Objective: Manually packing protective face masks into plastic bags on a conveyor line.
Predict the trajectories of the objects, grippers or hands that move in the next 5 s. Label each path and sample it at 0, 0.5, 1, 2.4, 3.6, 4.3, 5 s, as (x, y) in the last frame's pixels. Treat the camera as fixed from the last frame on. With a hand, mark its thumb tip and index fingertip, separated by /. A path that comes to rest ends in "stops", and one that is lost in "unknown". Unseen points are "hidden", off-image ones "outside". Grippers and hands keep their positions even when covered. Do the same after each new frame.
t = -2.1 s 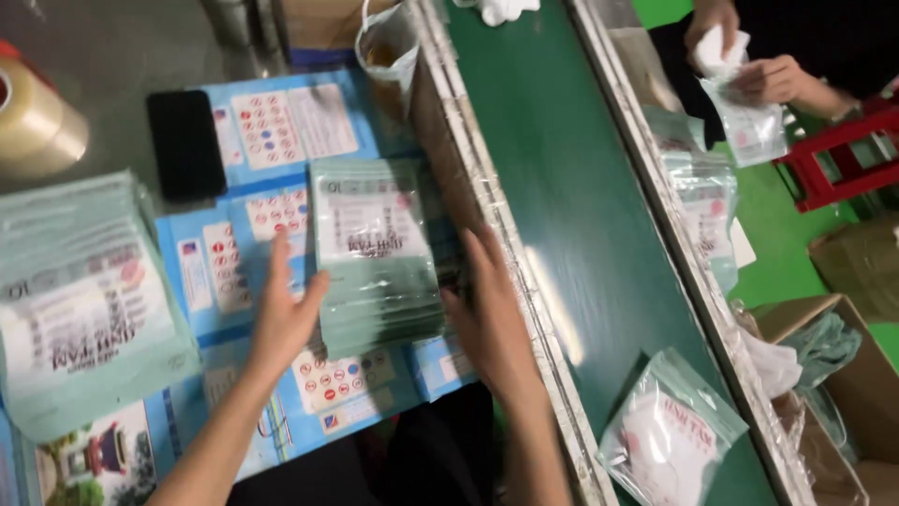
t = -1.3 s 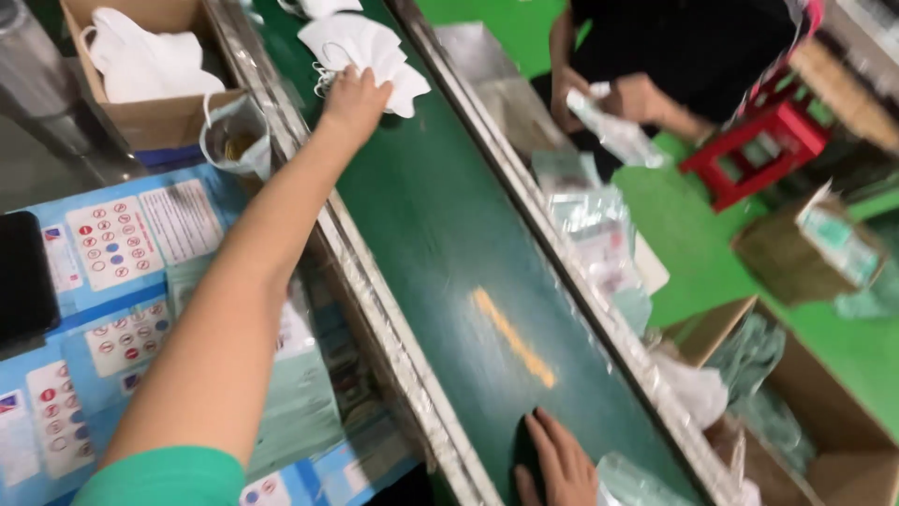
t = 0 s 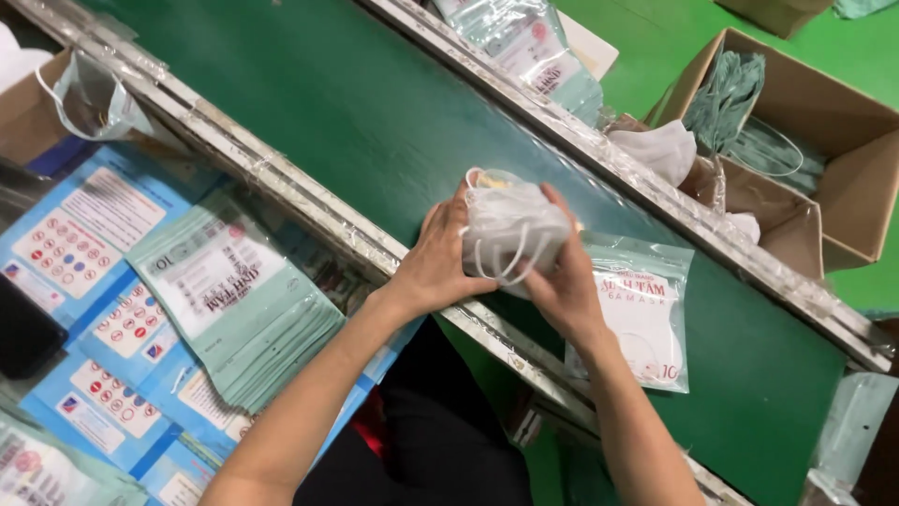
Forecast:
stack of white face masks: (513, 232) (511, 228) (483, 221) (239, 325) hidden hidden hidden
green printed zip bag: (222, 284) (222, 284) (222, 284) (272, 234) (367, 358) (395, 372) (749, 304)
left hand: (507, 284)/(469, 172) (506, 282)/(497, 181) (468, 265)/(430, 173) (271, 333)/(256, 338) (297, 390)/(279, 361) (303, 366)/(313, 365) (339, 452)/(339, 429)
right hand: (510, 272)/(519, 218) (492, 262)/(550, 175) (537, 241)/(541, 212) (301, 297)/(303, 270) (326, 377)/(317, 359) (415, 324)/(415, 321) (647, 334)/(685, 349)

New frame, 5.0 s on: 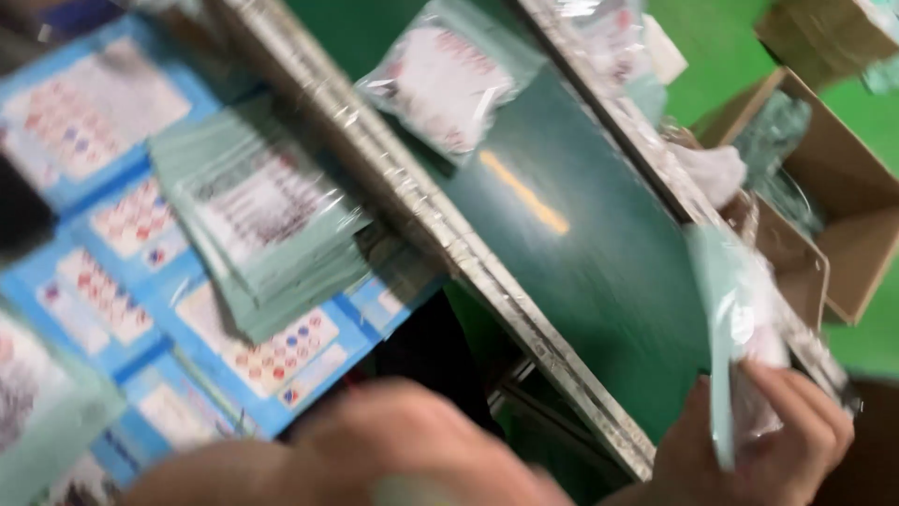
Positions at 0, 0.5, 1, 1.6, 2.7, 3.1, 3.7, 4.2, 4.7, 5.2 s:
green printed zip bag: (737, 337) (681, 303) stops
stack of white face masks: hidden hidden outside (584, 246) (566, 266) (575, 270) (573, 252) (384, 289) (337, 311) (326, 331)
green printed zip bag: (253, 204) (253, 204) (253, 204) (253, 204) (253, 204) (253, 204) (253, 204) (244, 219) (294, 227) (259, 216)
left hand: (418, 440)/(422, 416) outside outside (582, 273)/(586, 264) (520, 289)/(555, 251) (544, 309)/(584, 237) (405, 280)/(403, 275) (288, 284)/(288, 268) (268, 292)/(263, 298) (283, 330)/(268, 285)
right hand: (722, 368)/(755, 389) (526, 262)/(527, 238) (527, 267)/(530, 239) (578, 303)/(665, 238) (537, 320)/(650, 224) (543, 294)/(659, 221) (603, 280)/(634, 247) (418, 287)/(422, 275) (347, 293)/(364, 287) (351, 310)/(367, 265)

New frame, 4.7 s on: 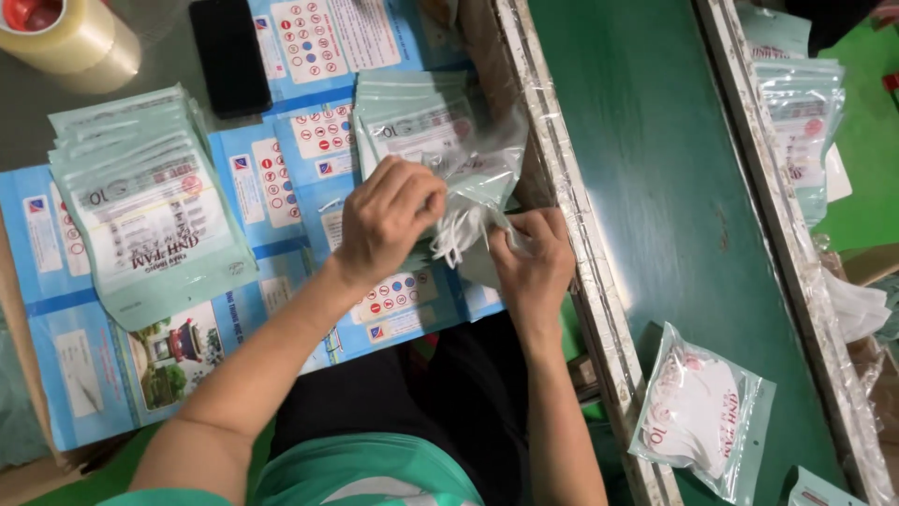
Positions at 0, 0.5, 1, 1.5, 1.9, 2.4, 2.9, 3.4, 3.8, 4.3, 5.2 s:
stack of white face masks: (478, 239) (474, 246) (498, 188) hidden hidden hidden hidden hidden hidden hidden hidden
green printed zip bag: (457, 162) (440, 139) (472, 160) (496, 299) (561, 276) (510, 319) (840, 422) (801, 388) outside outside hidden
packed bag of white masks: (702, 410) (702, 410) (702, 410) (702, 410) (702, 410) (702, 410) (702, 410) (702, 410) outside hidden hidden
left hand: (446, 194)/(442, 196) (451, 226)/(439, 192) (491, 263)/(493, 242) (487, 320)/(484, 284) (451, 305)/(449, 281) (454, 325)/(454, 302) (524, 327)/(529, 308) (511, 333)/(529, 363) (438, 300)/(449, 304) (430, 305)/(437, 309) (433, 307)/(438, 302)
right hand: (493, 226)/(508, 228) (503, 237)/(529, 206) (520, 246)/(510, 239) (517, 327)/(534, 303) (555, 291)/(582, 270) (515, 302)/(533, 282) (784, 482)/(848, 486) (706, 366)/(724, 328) outside outside outside

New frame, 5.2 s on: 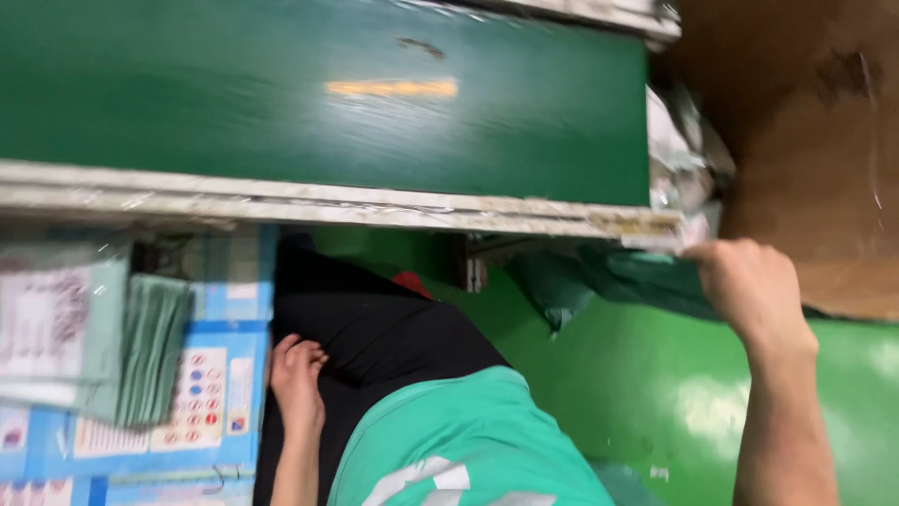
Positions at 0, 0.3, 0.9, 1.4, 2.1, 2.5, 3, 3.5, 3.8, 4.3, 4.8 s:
stack of white face masks: hidden hidden outside outside (148, 159) (90, 180) outside outside outside outside outside
green printed zip bag: (53, 320) (53, 320) (53, 320) (53, 320) (53, 320) (53, 320) (53, 320) (93, 333) (78, 330) (62, 346) (27, 342)
left hand: (301, 343)/(299, 335) (354, 337)/(347, 348) outside (207, 132)/(198, 123) (333, 184)/(262, 108) (361, 196)/(256, 99) (152, 312)/(134, 309) (201, 312)/(190, 298) (166, 326)/(157, 310) (73, 375)/(48, 377) (100, 392)/(73, 368)
right hand: (710, 265)/(688, 255) (560, 237)/(544, 208) (367, 210)/(352, 214) (295, 192)/(248, 110) (334, 192)/(330, 46) (321, 203)/(322, 63) (324, 153)/(326, 132) (169, 268)/(155, 242) (160, 281)/(157, 277) (150, 332)/(146, 317) (125, 336)/(125, 297)

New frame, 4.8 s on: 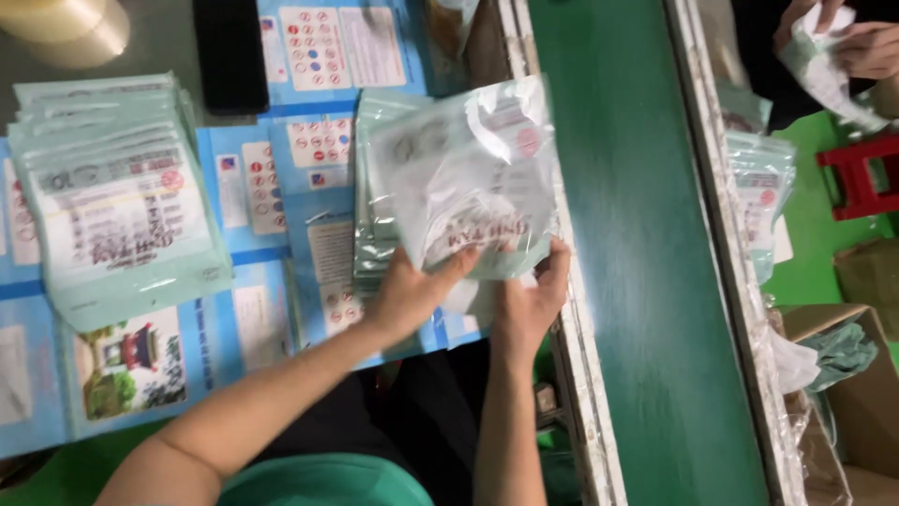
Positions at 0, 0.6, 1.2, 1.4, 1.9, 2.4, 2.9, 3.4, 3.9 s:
stack of white face masks: (478, 239) (510, 258) (528, 348) (529, 366) hidden hidden hidden hidden hidden
green printed zip bag: (471, 180) (490, 239) (504, 332) (500, 348) (591, 391) outside stops
stack of white face masks: hidden hidden hidden hidden hidden outside (716, 387) (701, 403) (692, 405)
left hand: (468, 255)/(462, 218) (506, 384)/(518, 363) (519, 293)/(527, 293) (514, 293)/(501, 304) (624, 335)/(635, 306) (574, 12)/outside (686, 396)/(760, 339) (652, 432)/(729, 341) (648, 416)/(713, 340)
right hand: (502, 252)/(524, 238) (547, 297)/(553, 279) (629, 335)/(630, 329) (626, 332)/(621, 331) (607, 399)/(610, 381) (652, 448)/(667, 436) (689, 398)/(718, 378) (668, 408)/(792, 405) (655, 406)/(756, 390)

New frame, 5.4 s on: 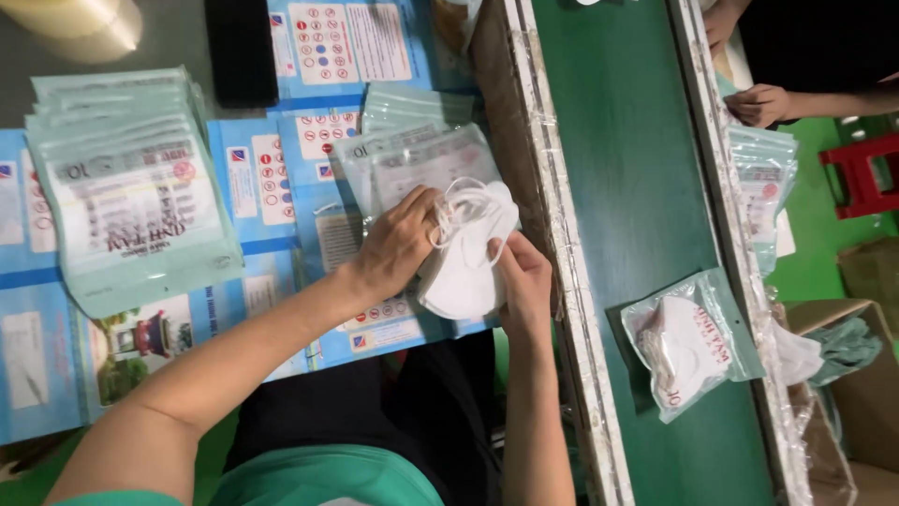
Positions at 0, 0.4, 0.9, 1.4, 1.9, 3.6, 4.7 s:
stack of white face masks: (468, 250) (505, 254) (508, 235) (528, 255) hidden hidden hidden
green printed zip bag: (435, 176) (540, 180) (493, 198) (503, 233) (544, 343) (786, 462) hidden
packed bag of white masks: (688, 342) (688, 342) (688, 342) (688, 342) (688, 342) (680, 348) outside
stack of white face masks: hidden outside outside outside hidden (600, 40) (694, 321)
left hand: (437, 221)/(447, 212) (485, 264)/(475, 242) (498, 263)/(501, 248) (524, 315)/(529, 291) (562, 340)/(574, 318) (593, 96)/(601, 83) (633, 342)/(690, 269)
right hand: (495, 243)/(488, 233) (529, 256)/(542, 234) (516, 287)/(516, 277) (537, 277)/(542, 261) (550, 349)/(559, 332) (635, 389)/(674, 361) (664, 358)/(765, 313)

